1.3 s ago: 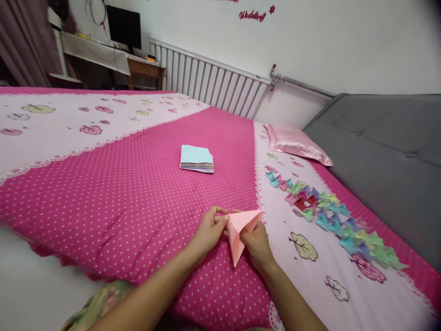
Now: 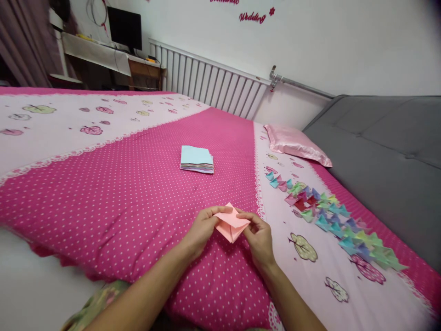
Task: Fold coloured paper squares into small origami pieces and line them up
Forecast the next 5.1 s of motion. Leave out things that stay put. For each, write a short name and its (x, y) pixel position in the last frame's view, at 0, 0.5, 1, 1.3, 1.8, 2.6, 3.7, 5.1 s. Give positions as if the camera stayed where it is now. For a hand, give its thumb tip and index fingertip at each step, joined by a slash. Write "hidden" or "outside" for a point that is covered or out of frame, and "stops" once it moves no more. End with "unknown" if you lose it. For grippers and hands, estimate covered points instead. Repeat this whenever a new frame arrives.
pink folded origami paper: (232, 222) (229, 220) (234, 232) (234, 236) (245, 226) (232, 230) (231, 218) (224, 213)
left hand: (224, 220)/(232, 211) (233, 220)/(236, 209) (234, 228)/(237, 223) (234, 232)/(240, 230) (236, 232)/(239, 232) (234, 219)/(233, 235) (231, 211)/(236, 225) (222, 212)/(226, 214)
right hand: (239, 224)/(238, 217) (237, 221)/(239, 216) (241, 218)/(242, 207) (240, 218)/(236, 223) (254, 211)/(250, 213) (239, 219)/(236, 219) (232, 224)/(231, 214) (240, 225)/(243, 202)

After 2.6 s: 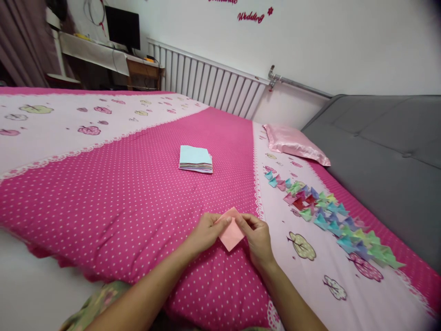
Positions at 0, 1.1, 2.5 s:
pink folded origami paper: (231, 230) (230, 218) (223, 213)
left hand: (233, 218)/(231, 235) (229, 211)/(235, 225) (221, 212)/(225, 214)
right hand: (237, 219)/(235, 219) (231, 224)/(230, 213) (238, 224)/(241, 202)

